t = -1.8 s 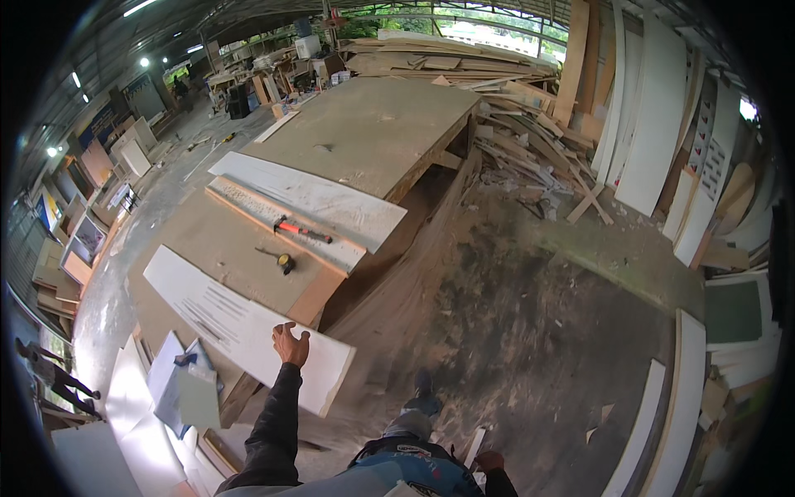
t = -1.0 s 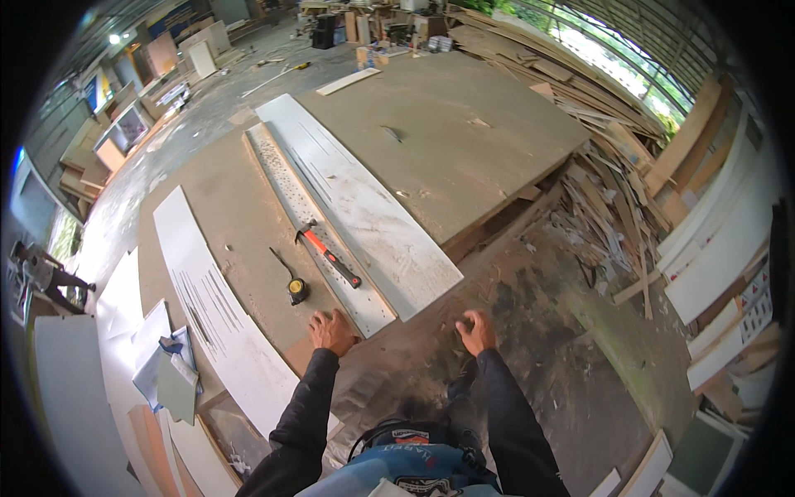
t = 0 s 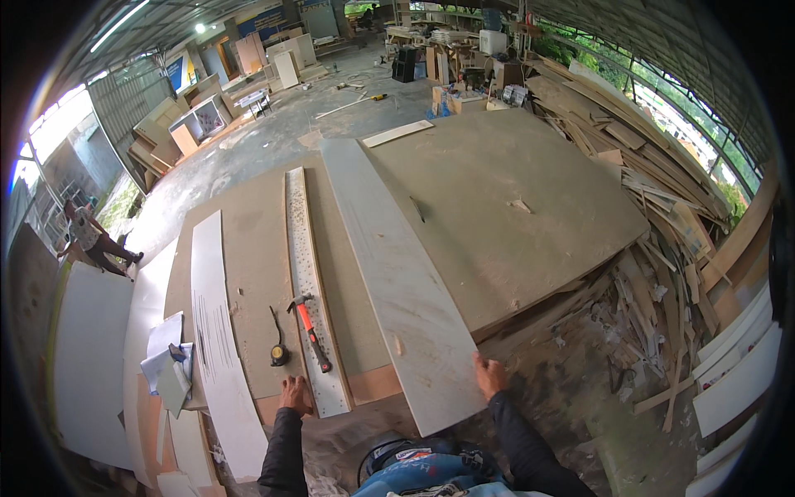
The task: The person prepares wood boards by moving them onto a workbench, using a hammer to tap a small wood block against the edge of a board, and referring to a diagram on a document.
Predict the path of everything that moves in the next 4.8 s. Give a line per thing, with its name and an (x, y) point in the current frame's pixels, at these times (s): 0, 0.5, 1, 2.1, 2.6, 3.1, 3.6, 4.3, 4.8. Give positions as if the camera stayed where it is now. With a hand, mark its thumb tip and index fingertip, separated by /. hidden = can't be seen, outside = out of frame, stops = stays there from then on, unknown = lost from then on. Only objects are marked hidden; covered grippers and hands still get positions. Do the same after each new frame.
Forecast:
wide white laminate board with plywood back: (400, 276) (496, 263) (592, 277) (509, 231) (513, 263) (500, 259) (487, 238) (532, 213) (573, 209)
left hand: (312, 413)/(301, 382) (306, 413)/(299, 383) (307, 413)/(298, 384) outside (520, 341)/(510, 337) (526, 327)/(490, 317) (513, 309)/(478, 296) (556, 274)/(528, 257) (591, 262)/(568, 241)
right hand: (474, 353)/(483, 373) (557, 363)/(560, 385) (592, 382)/(598, 394) (585, 296)/(590, 293) (539, 360)/(540, 348) (564, 321)/(570, 304) (552, 309)/(550, 300) (586, 284)/(583, 279) (617, 278)/(614, 276)

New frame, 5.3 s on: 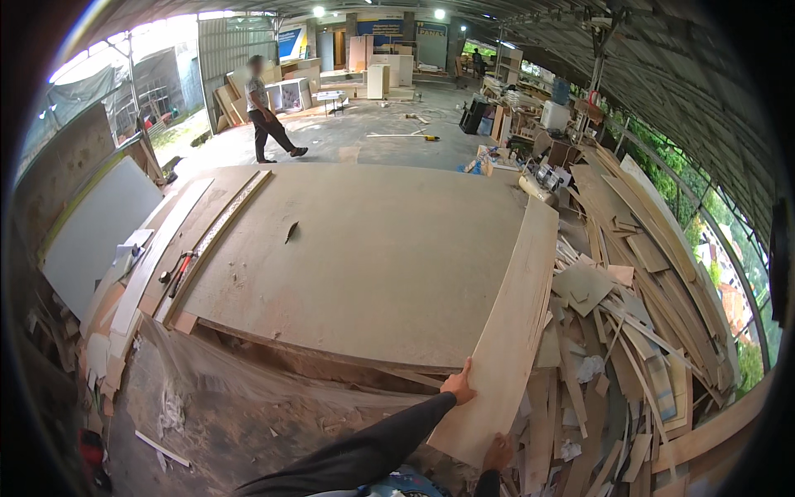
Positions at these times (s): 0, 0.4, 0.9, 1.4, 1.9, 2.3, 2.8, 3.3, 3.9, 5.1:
wide white laminate board with plywood back: (517, 329) (513, 339) (508, 333) (521, 325) (523, 314) stops
orange and black claw hammer: (180, 272) (180, 272) (180, 272) (180, 272) (180, 272) (180, 272) (180, 272) (182, 271) (194, 275) (168, 300)
long wood-edged speckled board with crosspiece: (211, 239) (211, 239) (211, 239) (211, 239) (211, 239) (211, 239) (211, 239) (211, 239) (211, 239) (177, 247)
left hand: (475, 394)/(467, 356) (466, 417)/(454, 390) (436, 437)/(428, 427) (341, 414)/(336, 402) (236, 416)/(233, 413) (196, 394)/(195, 393) (158, 362)/(156, 363) (128, 334)/(114, 333) (129, 323)/(125, 324) (176, 295)/(175, 282)
right hand: (499, 434)/(504, 434) (494, 445)/(502, 453) (496, 448)/(509, 454) (446, 429)/(460, 419) (328, 422)/(337, 417) (255, 374)/(262, 374) (182, 309)/(187, 304) (184, 289)/(192, 282) (202, 287)/(209, 288) (178, 310)/(185, 314)

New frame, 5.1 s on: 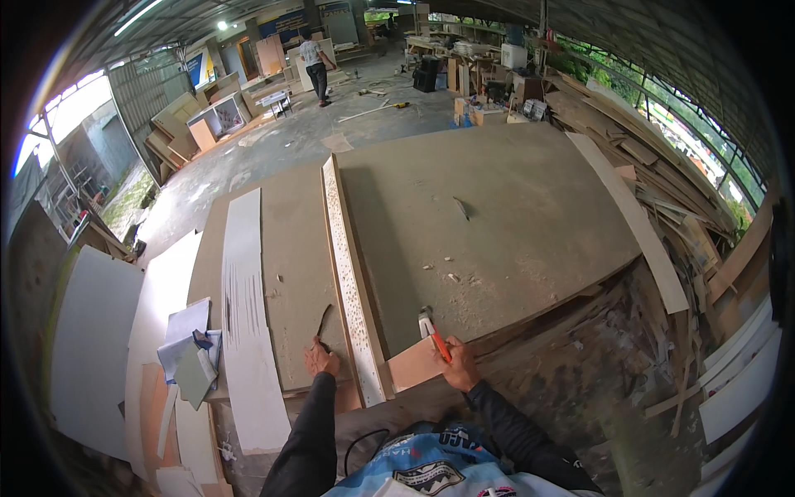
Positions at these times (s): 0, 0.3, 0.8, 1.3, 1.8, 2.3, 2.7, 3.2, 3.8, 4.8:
orange and black claw hammer: (440, 344) (409, 343) (386, 355) (451, 380) (503, 450) outside outside outside outside outside
long wood-edged speckled board with crosspiece: (350, 280) (347, 281) (351, 275) (408, 292) (460, 342) (500, 405) (547, 455) (621, 485) (591, 475) (444, 399)
left hand: (332, 354)/(317, 339) (339, 344)/(323, 340) (369, 358)/(357, 355) (421, 379)/(411, 372) (475, 417)/(463, 407) (509, 469)/(497, 450) outside/(529, 492) outside outside (486, 455)/(478, 444)
right hand: (432, 353)/(438, 351) (395, 343)/(387, 335) (373, 346)/(368, 363) (435, 379)/(433, 395) (489, 431)/(485, 446) outside outside outside outside (493, 494)/(484, 496)

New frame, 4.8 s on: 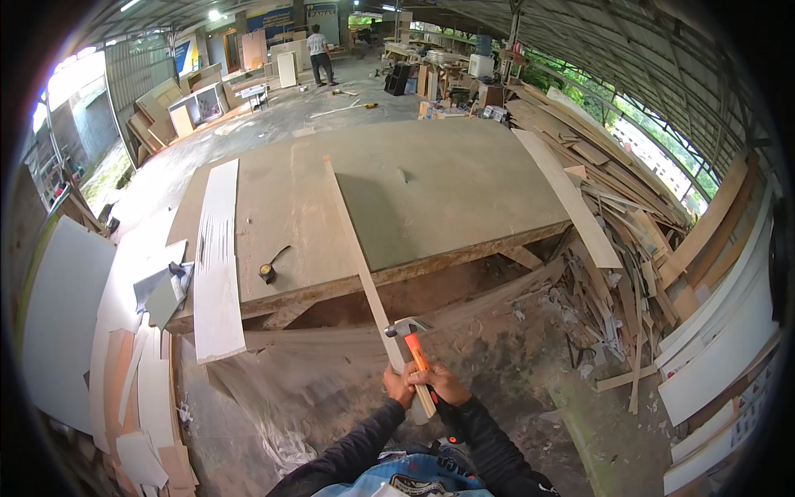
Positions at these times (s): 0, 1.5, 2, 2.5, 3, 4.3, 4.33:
orange and black claw hammer: (424, 369) (416, 256) (378, 263) (370, 265) (364, 254) (351, 264) (355, 263)
long wood-edged speckled board with crosspiece: (366, 280) (339, 222) (342, 220) (338, 218) (327, 222) (328, 231) (329, 232)
left hand: (414, 363)/(408, 357) (350, 287)/(339, 284) (353, 286)/(350, 282) (346, 289)/(345, 288) (325, 306)/(323, 303) (307, 343)/(308, 334) (306, 346)/(307, 336)
right hand: (414, 376)/(408, 383) (412, 260)/(409, 269) (369, 263)/(366, 273) (368, 266)/(367, 275) (361, 254)/(358, 263) (347, 264)/(345, 272) (350, 263)/(348, 271)

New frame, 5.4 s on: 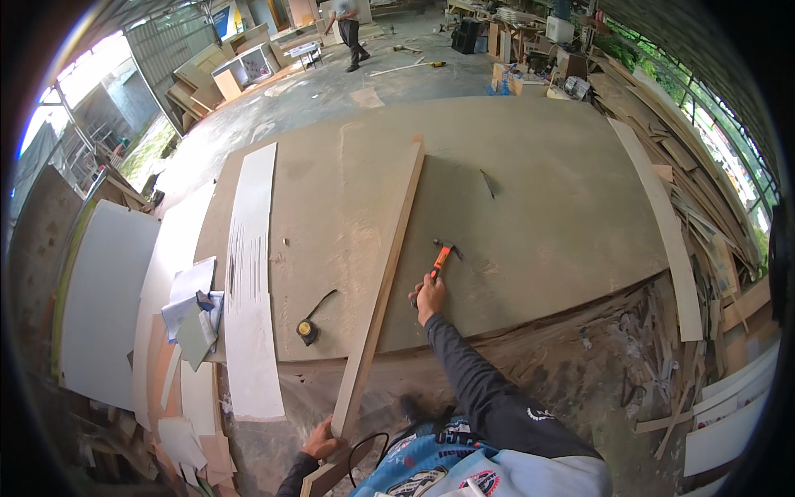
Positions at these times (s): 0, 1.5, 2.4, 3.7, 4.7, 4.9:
orange and black claw hammer: (436, 270) (530, 279) stops
long wood-edged speckled board with crosspiece: (384, 286) (428, 240) (437, 233) (435, 240) (424, 246) (427, 241)
left hand: (345, 444)/(345, 421) (439, 330)/(411, 309) (453, 316)/(419, 297) (467, 437)/(473, 431) (328, 339)/(319, 328) (325, 333)/(311, 315)
right hand: (426, 274)/(423, 277) (547, 308)/(552, 301) (551, 430)/(549, 424) (520, 422)/(518, 416) (425, 351)/(457, 315) (416, 351)/(452, 315)

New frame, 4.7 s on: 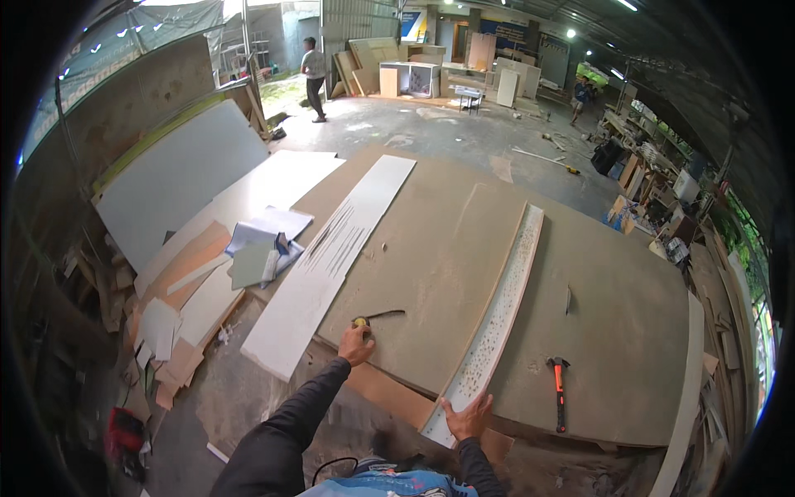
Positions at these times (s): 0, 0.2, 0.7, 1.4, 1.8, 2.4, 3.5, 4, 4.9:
orange and black claw hammer: (559, 393) (559, 393) (559, 393) (559, 393) (559, 393) (559, 393) (556, 383) (552, 390) (427, 354)
long wood-edged speckled board with crosspiece: (499, 321) (503, 318) (493, 304) stops
left hand: (372, 345)/(369, 331) (369, 339)/(369, 318) (374, 345)/(376, 324) (381, 337)/(374, 328) (379, 337)/(371, 326) (370, 338)/(363, 321) (363, 341)/(360, 326) (368, 341)/(362, 324) (294, 333)/(278, 315)
right hand: (443, 404)/(486, 391) (434, 400)/(482, 389) (446, 398)/(481, 378) (453, 387)/(482, 378) (454, 388)/(479, 378) (529, 395)/(546, 386) (545, 397)/(556, 389) (545, 404)/(552, 402) (427, 368)/(437, 367)

